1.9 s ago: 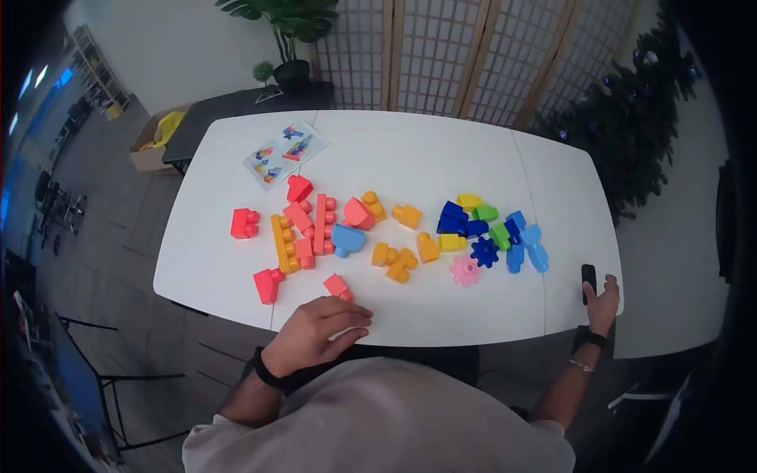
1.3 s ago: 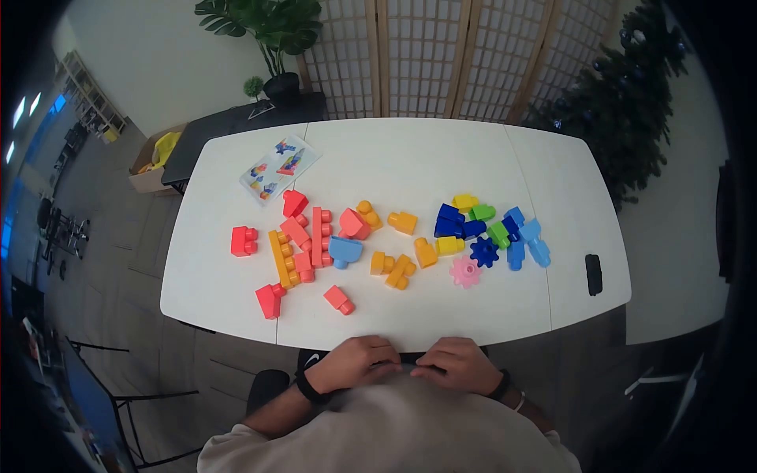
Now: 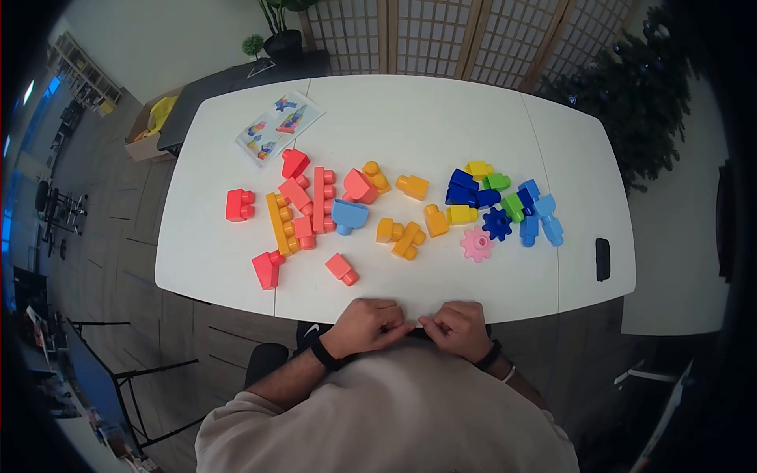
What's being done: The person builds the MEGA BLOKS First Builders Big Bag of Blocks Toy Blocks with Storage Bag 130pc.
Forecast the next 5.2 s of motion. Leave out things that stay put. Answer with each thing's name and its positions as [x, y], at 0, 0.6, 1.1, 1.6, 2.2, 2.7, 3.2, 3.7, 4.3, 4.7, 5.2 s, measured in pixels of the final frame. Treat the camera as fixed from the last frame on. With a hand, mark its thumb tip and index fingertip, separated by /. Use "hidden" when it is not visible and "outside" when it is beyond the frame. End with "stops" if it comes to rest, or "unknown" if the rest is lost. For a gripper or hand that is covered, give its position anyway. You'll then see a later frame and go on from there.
red sloped block: [267, 270] [267, 270] [267, 270] [267, 270] [267, 270] [270, 266] [273, 262] [328, 279] [390, 276] [431, 272] [437, 276]
red two-stud block: [240, 205] [240, 205] [240, 205] [240, 205] [240, 205] [240, 205] [240, 205] [240, 205] [240, 205] [240, 204] [276, 224]
coral single-stud block: [342, 270] [342, 270] [342, 270] [342, 270] [342, 270] [342, 270] [342, 270] [352, 266] [410, 211] stops

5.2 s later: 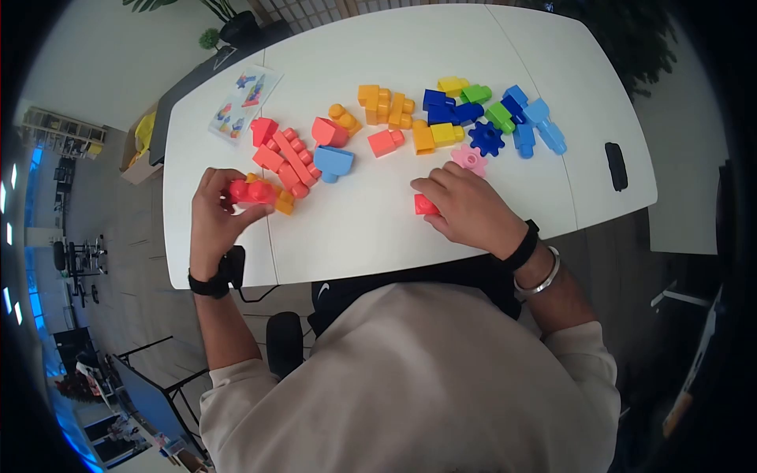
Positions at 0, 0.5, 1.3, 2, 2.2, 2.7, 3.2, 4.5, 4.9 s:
red two-stud block: [252, 192] [398, 220] [390, 220] stops
red sloped block: [263, 130] [263, 130] [263, 130] [262, 129] [247, 127] [331, 223] [358, 226] [334, 235] [334, 235]
long coral four-stud block: [296, 157] [296, 157] [296, 157] [296, 157] [296, 157] [296, 157] [296, 157] [283, 146] [290, 145]
left hand: [266, 206]/[241, 177] [412, 234]/[385, 208] [398, 234]/[376, 209] [261, 125]/[249, 123] [246, 124]/[237, 120] [339, 235]/[338, 194] [377, 238]/[372, 209] [314, 187]/[306, 160] [299, 172]/[301, 153]
right hand: [429, 212]/[421, 190] [430, 223]/[423, 206] [421, 228]/[417, 203] [441, 226]/[440, 184] [444, 225]/[440, 184] [433, 229]/[422, 190] [426, 226]/[417, 204] [442, 226]/[451, 174] [439, 227]/[443, 183]

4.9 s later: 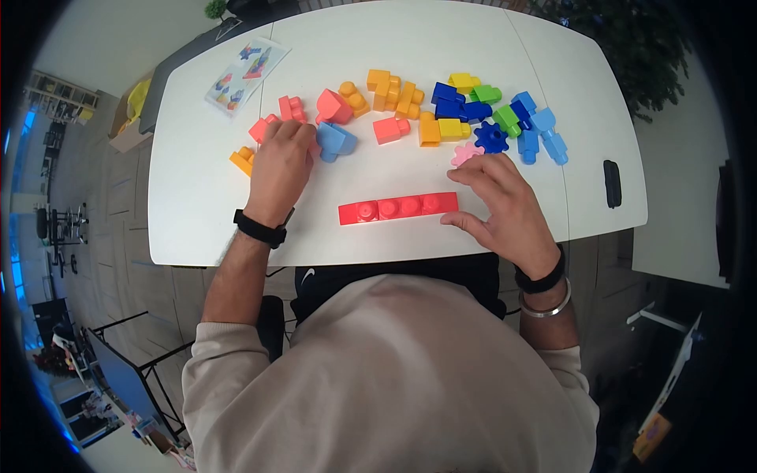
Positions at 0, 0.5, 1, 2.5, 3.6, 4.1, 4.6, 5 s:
long coral four-stud block: [297, 119] [386, 180] [398, 205] [395, 205] [393, 188] stops
long orange four-stud block: [244, 160] [244, 160] [244, 160] [244, 160] [250, 166] [260, 194] [343, 246] [398, 222]
left hand: [303, 148]/[309, 129] [333, 207]/[340, 186] [363, 222]/[366, 204] [361, 214]/[363, 197] [260, 187]/[258, 159] [234, 201]/[238, 180] [314, 257]/[313, 233] [365, 235]/[367, 219]
right hand: [446, 218]/[455, 174] [432, 205]/[437, 157] [429, 214]/[426, 190] [428, 216]/[425, 195] [464, 187]/[475, 156] [430, 226]/[435, 209] [412, 257]/[410, 237] [439, 234]/[438, 229]

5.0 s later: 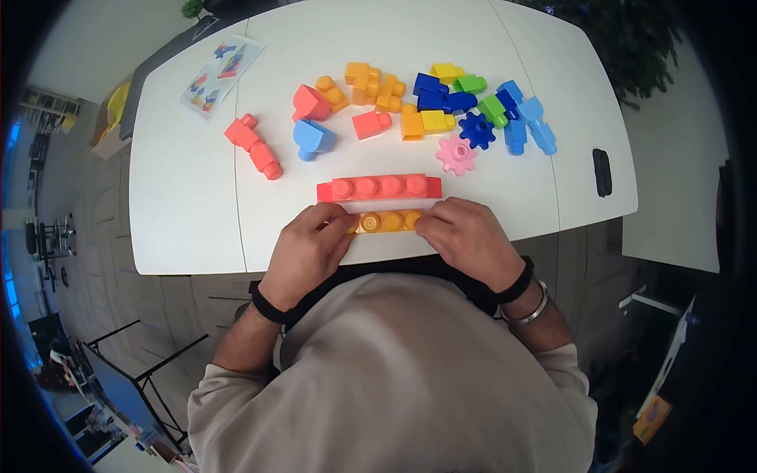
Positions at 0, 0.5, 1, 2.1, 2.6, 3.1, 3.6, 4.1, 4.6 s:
coral single-stud block: [265, 161] [265, 161] [272, 168] [344, 220] [344, 220] [344, 220] [344, 220] [344, 220] hidden
coral single-stud block: [242, 136] [242, 136] [242, 136] [242, 136] [293, 179] [372, 218] [363, 218] stops
coral single-stud block: [248, 122] [248, 122] [248, 122] [248, 122] [248, 122] [248, 122] [238, 130] [353, 234] [384, 220]
left hand: [350, 234]/[351, 218] [329, 218]/[327, 208] [262, 179]/[276, 157] [262, 175]/[266, 149] [296, 196]/[280, 163] [314, 207]/[294, 181] [243, 140]/[233, 118] [361, 248]/[346, 206] [348, 235]/[350, 216]
right hand: [427, 230]/[426, 225] [425, 223]/[425, 219] [442, 220]/[446, 210] [426, 233]/[434, 227] [404, 239]/[407, 223] [382, 230]/[382, 212] [380, 224]/[376, 213] [371, 244]/[371, 224] [397, 229]/[392, 221]

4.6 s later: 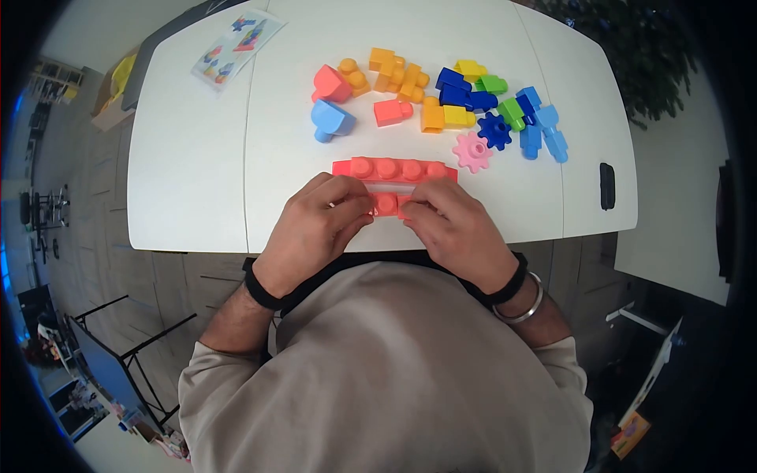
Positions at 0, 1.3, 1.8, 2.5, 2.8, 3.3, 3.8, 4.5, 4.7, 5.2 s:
coral single-stud block: [393, 112] [448, 198] [427, 205] [430, 199] stops
orange two-stud block: [413, 84] [413, 84] [413, 84] [413, 84] [409, 87] [436, 160] [410, 194] [414, 185] stops
orange two-stud block: [389, 74] [389, 74] [389, 74] [389, 74] [389, 74] [389, 74] [396, 71] [390, 182] [391, 181] [407, 176]
left hand: [366, 219]/[371, 200] [356, 221]/[360, 207] [362, 216]/[362, 201] [354, 205]/[348, 184] [331, 197]/[321, 177] [324, 144]/[317, 116] [386, 82]/[400, 54] [386, 216]/[358, 183] [391, 212]/[386, 158] [390, 181]/[393, 113]
right hand: [417, 217]/[414, 209] [461, 203]/[446, 181] [438, 215]/[444, 210] [458, 124]/[457, 92] [417, 96]/[414, 60] [440, 178]/[426, 129] [416, 197]/[407, 172] [410, 203]/[409, 148] stops

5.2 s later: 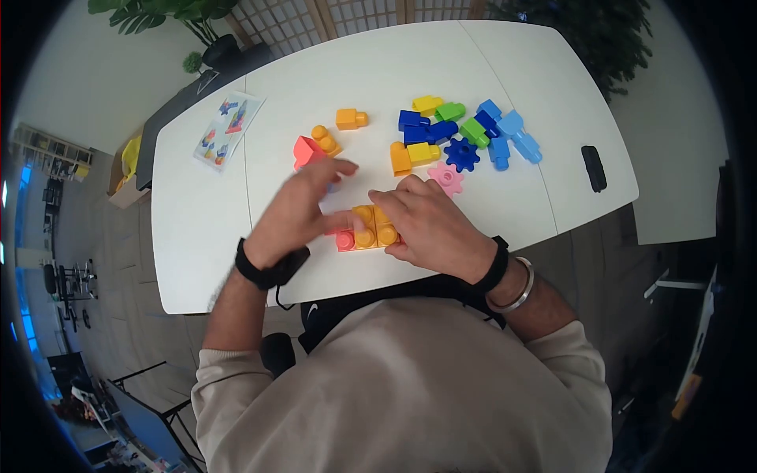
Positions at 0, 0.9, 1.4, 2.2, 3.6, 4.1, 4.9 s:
orange two-stud block: [325, 141] [359, 195] [375, 236] stops
orange single-stud block: [351, 119] [351, 119] [351, 119] [356, 120] [352, 236] stops
orange single-stud block: [400, 160] [400, 160] [400, 160] [409, 170] [419, 228] stops
left hand: [363, 226]/[354, 169] [335, 206]/[371, 173] [353, 248]/[371, 232] [354, 133]/[359, 107] [344, 246]/[344, 225] [349, 248]/[345, 227] [351, 248]/[346, 225]
right hand: [390, 242]/[374, 191] [392, 248]/[385, 196] [396, 246]/[398, 233] [411, 192]/[414, 175] [426, 240]/[428, 221] [423, 237]/[420, 223] [423, 238]/[420, 223]

